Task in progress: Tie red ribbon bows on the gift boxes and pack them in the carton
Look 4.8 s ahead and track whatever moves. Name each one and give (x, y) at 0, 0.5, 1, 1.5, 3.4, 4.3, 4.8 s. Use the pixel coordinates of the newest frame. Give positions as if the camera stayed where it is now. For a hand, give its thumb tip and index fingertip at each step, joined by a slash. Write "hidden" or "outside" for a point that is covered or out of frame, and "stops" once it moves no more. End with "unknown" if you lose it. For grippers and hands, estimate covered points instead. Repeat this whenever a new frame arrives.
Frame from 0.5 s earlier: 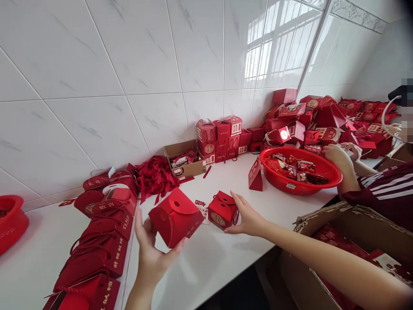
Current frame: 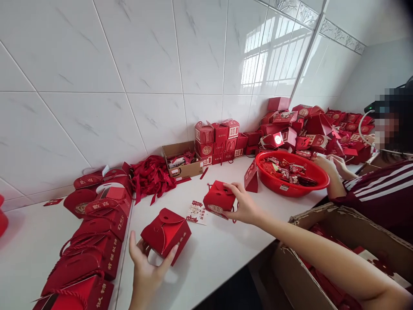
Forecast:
small red gift box with flap top, no cord: (166, 235) (165, 234) (166, 237) (194, 241) hidden (164, 198) hidden
small red gift box with cord handle and gold emblem: (219, 200) (195, 207) stops
red patterned triangular gift box: (251, 177) (249, 176) (260, 169) (242, 193) (216, 223) stops
left hand: (174, 245)/(131, 229) (173, 245)/(139, 230) (176, 246)/(144, 230) (197, 257)/(170, 229) unknown
right hand: (224, 212)/(224, 184) (249, 169)/(251, 166) (267, 164)/(269, 164) (245, 192)/(246, 191) (210, 166)/(224, 158) (251, 204)/(253, 199) (244, 190)/(247, 187)

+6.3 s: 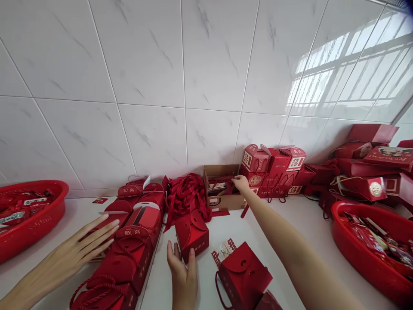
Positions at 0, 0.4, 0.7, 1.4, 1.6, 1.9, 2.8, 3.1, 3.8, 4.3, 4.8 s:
red patterned triangular gift box: (268, 303) (268, 303) (268, 303) (268, 303) (268, 303) (268, 303) (268, 303) (268, 303) outside outside outside
short dark red handle strap: (227, 181) (249, 176) (280, 191) hidden hidden hidden hidden hidden outside outside outside
right hand: (231, 177)/(233, 176) (251, 172)/(251, 171) (288, 183)/(288, 181) unknown

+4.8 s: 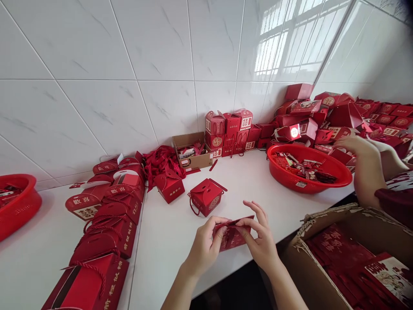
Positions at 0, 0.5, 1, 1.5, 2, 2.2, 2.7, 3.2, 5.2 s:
red patterned triangular gift box: (232, 235) (231, 242) (221, 261) (218, 273) (215, 287) (215, 291) (212, 270) (209, 266) outside
short dark red handle strap: (230, 225) (220, 230) (190, 254) (193, 309) (185, 302) (184, 303) outside outside outside
left hand: (225, 227)/(230, 223) (229, 246)/(209, 218) (184, 253)/(186, 252) (197, 296)/(207, 284) (192, 286)/(200, 278) (192, 288)/(200, 281) (194, 309)/(206, 308) (192, 307)/(186, 303) unknown
right hand: (241, 226)/(237, 228) (233, 230)/(239, 230) (222, 252)/(228, 251) (213, 293)/(217, 296) (213, 299)/(217, 296) (211, 300)/(218, 294) (212, 299)/(221, 308) (215, 294)/outside outside

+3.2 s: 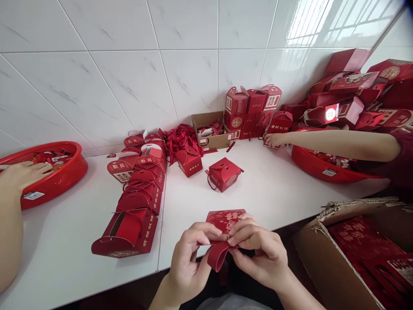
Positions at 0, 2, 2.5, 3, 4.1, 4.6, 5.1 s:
red patterned triangular gift box: (226, 226) outside hidden hidden hidden hidden hidden
short dark red handle strap: (217, 255) outside hidden hidden hidden hidden hidden
white and red printed card: hidden hidden hidden hidden (206, 177) (221, 155) (221, 102)
right hand: (235, 245)/(243, 258) outside unknown

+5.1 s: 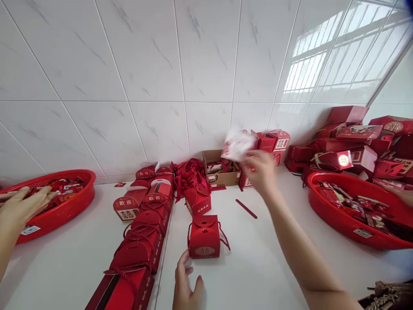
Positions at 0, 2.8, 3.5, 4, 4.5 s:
white and red printed card: (237, 145) (224, 169) stops
long red ribbon: hidden hidden outside (271, 284) (289, 291)
left hand: (199, 272)/(189, 253) outside/(236, 275) (200, 291)/outside outside outside

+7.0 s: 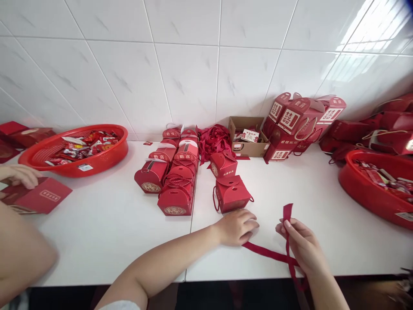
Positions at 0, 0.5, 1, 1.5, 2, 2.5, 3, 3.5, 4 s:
small red gift box with cord handle and gold emblem: (232, 194) (234, 194) (235, 194) (235, 194) (236, 200) (238, 204) (241, 206) (244, 212) (238, 208)
long red ribbon: (288, 259) (279, 255) (267, 247) (264, 244) (260, 242) (261, 243) (256, 242) (282, 258) hidden
left hand: (253, 236)/(260, 230) (231, 198)/(227, 189) (232, 199)/(232, 191) (232, 201)/(234, 197) (234, 211)/(237, 209) (235, 211)/(239, 203) (245, 203)/(240, 201) (255, 198)/(252, 193) (230, 198)/(231, 191)
right hand: (286, 223)/(283, 225) (263, 205)/(264, 225) (245, 195)/(246, 211) (251, 197)/(252, 213) (250, 204)/(251, 222) (251, 208)/(248, 226) (248, 216)/(249, 234) (255, 204)/(247, 204) unknown

